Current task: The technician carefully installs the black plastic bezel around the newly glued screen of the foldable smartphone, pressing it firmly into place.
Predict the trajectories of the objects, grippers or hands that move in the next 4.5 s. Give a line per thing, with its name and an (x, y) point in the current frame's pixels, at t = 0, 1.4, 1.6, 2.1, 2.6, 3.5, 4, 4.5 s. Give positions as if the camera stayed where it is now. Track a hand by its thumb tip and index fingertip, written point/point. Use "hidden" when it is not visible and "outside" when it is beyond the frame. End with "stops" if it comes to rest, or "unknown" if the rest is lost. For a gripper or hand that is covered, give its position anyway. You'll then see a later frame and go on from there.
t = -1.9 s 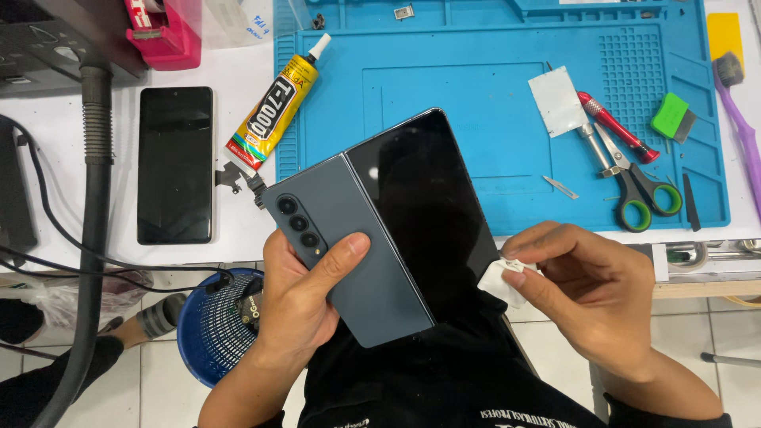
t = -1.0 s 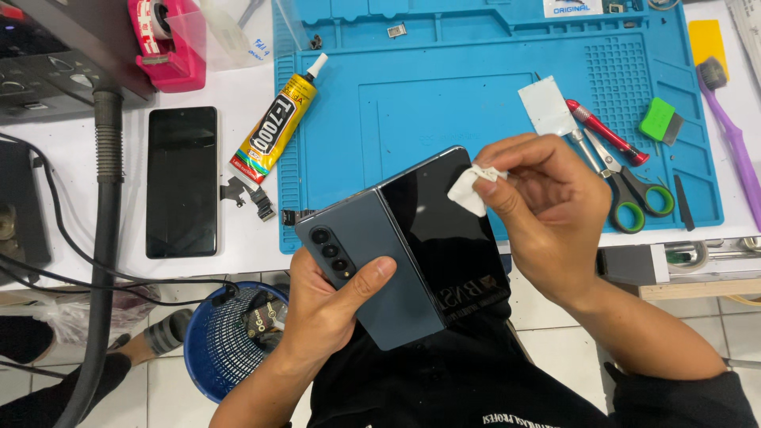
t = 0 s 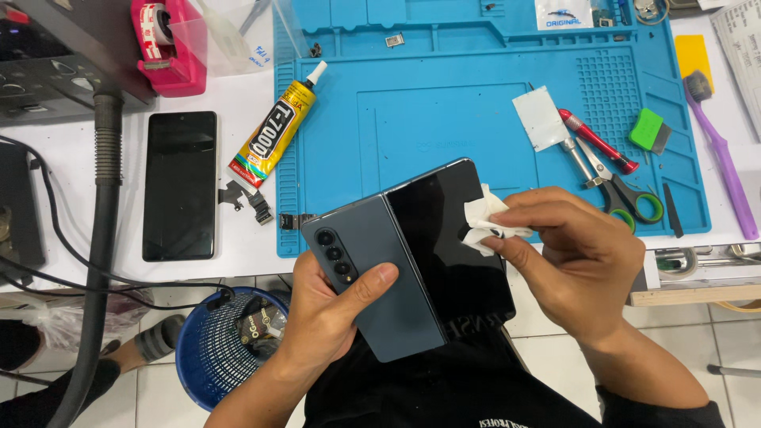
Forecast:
gray-blue foldable smartphone: (410, 260) (427, 301) (431, 305) (429, 306) (442, 309) (426, 277) (412, 252) (417, 245)
white cleaning wipe: (489, 222) (495, 229) (459, 236) (429, 240) (458, 232) (425, 258) (416, 308) (430, 296)
left hand: (390, 269)/(385, 245) (409, 297)/(363, 310) (414, 298)/(389, 299) (419, 296)/(396, 302) (427, 301)/(406, 304) (413, 266)/(409, 254) (400, 248)/(396, 240) (402, 242)/(398, 236)
right hand: (486, 239)/(501, 216) (529, 234)/(528, 219) (475, 226)/(465, 223) (451, 255)/(431, 221) (459, 225)/(451, 227) (441, 255)/(423, 255) (441, 313)/(422, 308) (454, 290)/(429, 292)

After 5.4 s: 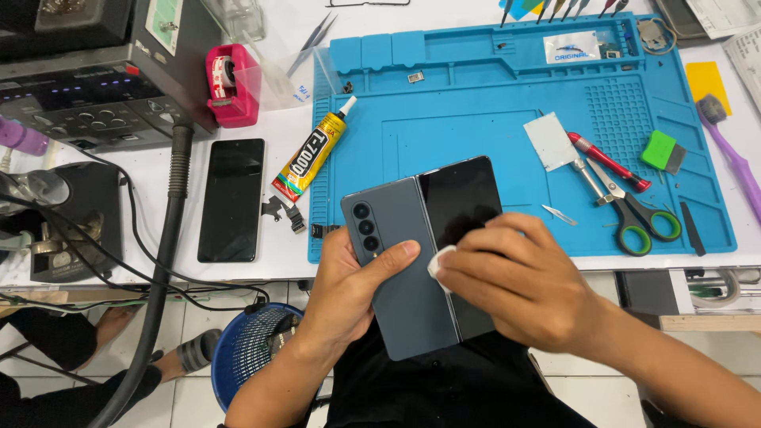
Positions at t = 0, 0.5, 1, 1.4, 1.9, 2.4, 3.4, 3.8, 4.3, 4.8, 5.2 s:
gray-blue foldable smartphone: (430, 257) (416, 233) (398, 215) (399, 202) (402, 200) (404, 223) (427, 244) (423, 238) (437, 258) (437, 267) (441, 267)
white cleaning wipe: (441, 265) (423, 247) (599, 305) (562, 282) (494, 268) (523, 263) (501, 200) (491, 220) (497, 221) (501, 233) (505, 256)
left hand: (412, 243)/(411, 232) (399, 225)/(397, 214) (374, 209)/(371, 188) (373, 198)/(362, 171) (370, 207)/(360, 186) (377, 231)/(369, 210) (403, 248)/(397, 231) (402, 243)/(397, 227) (414, 259)/(414, 242) (415, 265)/(414, 249) (421, 265)/(420, 249)
right hand: (459, 281)/(442, 277) (449, 254)/(427, 259) (618, 315)/(621, 297) (569, 305)/(562, 267) (507, 265)/(500, 275) (525, 259)/(538, 245) (500, 189)/(509, 184) (497, 205)/(501, 201) (500, 209)/(500, 201) (507, 229)/(505, 217) (510, 245)/(508, 230)

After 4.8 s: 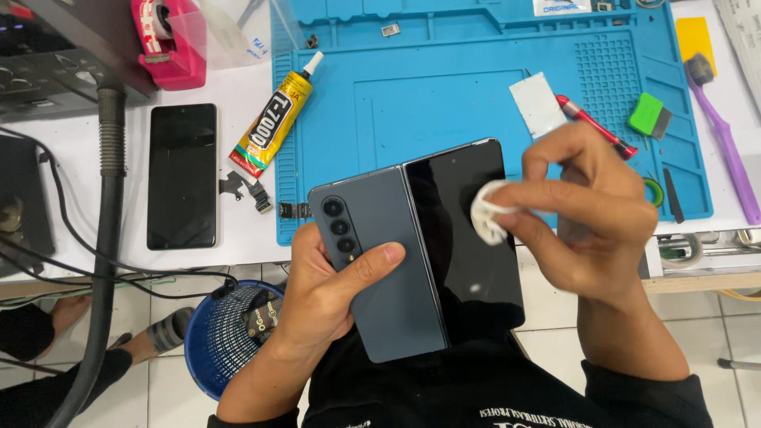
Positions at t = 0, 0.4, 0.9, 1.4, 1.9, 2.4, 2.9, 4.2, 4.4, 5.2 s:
gray-blue foldable smartphone: (420, 251) (424, 250) (428, 249) (434, 247) (398, 201) (384, 202) (364, 207) (402, 196) (487, 182) (436, 150)
white cleaning wipe: (490, 212) (492, 237) (503, 253) (584, 181) (541, 289) (504, 244) (522, 170) hidden hidden hidden
left hand: (396, 250)/(394, 232) (403, 250)/(400, 232) (404, 245)/(401, 226) (407, 240)/(403, 214) (365, 203)/(356, 177) (348, 200)/(341, 176) (331, 211)/(331, 183) (413, 303)/(408, 237) (368, 306)/(380, 127) (400, 163)/(405, 151)
right hand: (496, 206)/(495, 193) (500, 224)/(498, 208) (508, 249)/(505, 226) (592, 176)/(594, 168) (568, 302)/(540, 294) (520, 244)/(525, 246) (520, 147)/(515, 151) (439, 240)/(441, 215) (479, 241)/(493, 212) (476, 190)/(465, 148)

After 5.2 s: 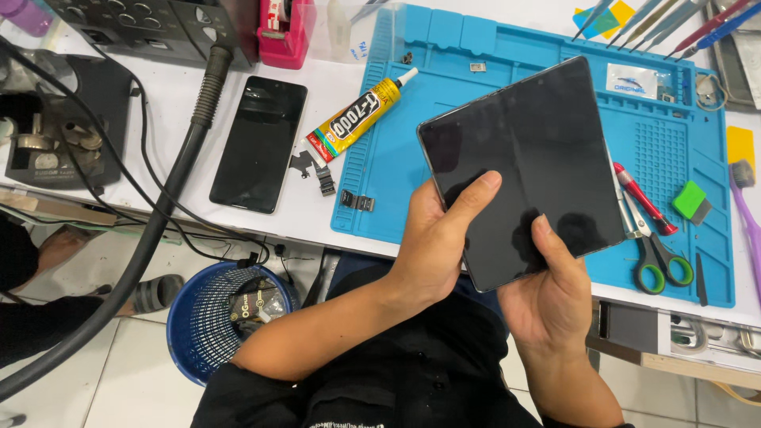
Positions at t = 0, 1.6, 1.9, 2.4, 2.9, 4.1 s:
gray-blue foldable smartphone: (523, 174) (393, 205) (439, 239) (385, 221) (456, 196) (605, 224)
left hand: (497, 175)/(498, 167) (362, 196)/(367, 176) (399, 218)/(412, 195) (342, 206)/(354, 165) (428, 175)/(429, 163) (450, 64)/(479, 79)
right hand: (546, 219)/(544, 180) (686, 34)/(666, 68) (626, 169)/(614, 167) (583, 122)/(578, 112) (567, 158)/(467, 176) (649, 259)/(621, 218)

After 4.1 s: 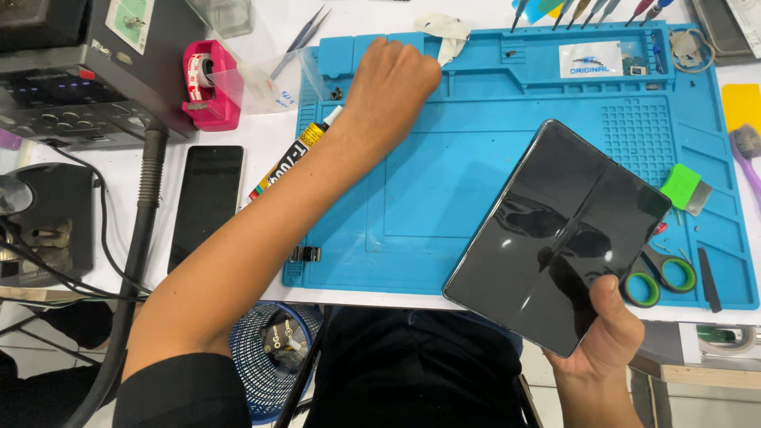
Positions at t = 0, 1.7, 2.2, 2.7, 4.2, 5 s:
gray-blue foldable smartphone: (559, 238) hidden hidden (542, 296) (512, 309) (469, 318)
small SIM card tray: hidden (467, 221) (393, 258) (453, 238) (409, 264) hidden
left hand: (380, 88)/(409, 98) (454, 229)/(462, 201) (381, 256)/(382, 255) (439, 240)/(442, 206) (397, 257)/(442, 214) (379, 249)/(436, 209)

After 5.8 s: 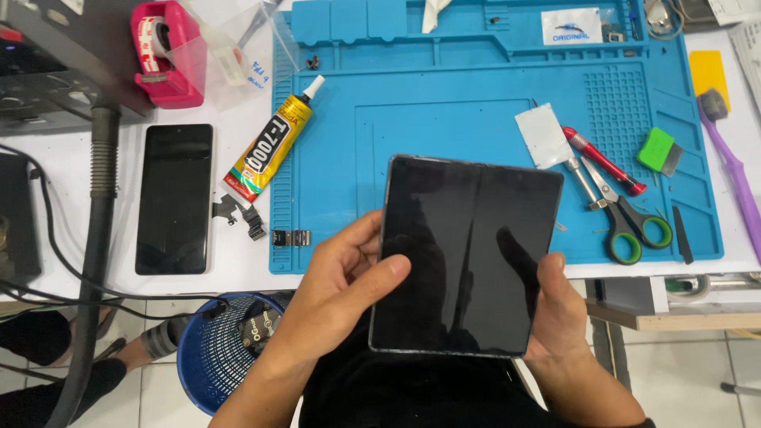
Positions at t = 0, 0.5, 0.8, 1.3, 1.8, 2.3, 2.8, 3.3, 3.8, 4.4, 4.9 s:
gray-blue foldable smartphone: (464, 257) (441, 246) (445, 242) (447, 244) (440, 245) (439, 243) (423, 212) (418, 220) (419, 219) (422, 217) (413, 201)
left hand: (400, 255)/(416, 205) (398, 251)/(400, 199) (400, 252)/(404, 205) (402, 256)/(405, 210) (396, 254)/(401, 210) (391, 255)/(399, 211) (379, 226)/(387, 183) (378, 248)/(384, 214) (382, 244)/(387, 206) (379, 242)/(383, 199) (372, 219)/(377, 181)
right hand: (557, 257)/(489, 230) (557, 225)/(460, 229) (567, 220)/(454, 215) (568, 222)/(459, 216) (562, 224)/(455, 235) (561, 219)/(454, 221) (543, 174)/(437, 183) (547, 175)/(448, 166) (549, 168)/(448, 164) (565, 174)/(458, 183) (489, 209)/(452, 183)

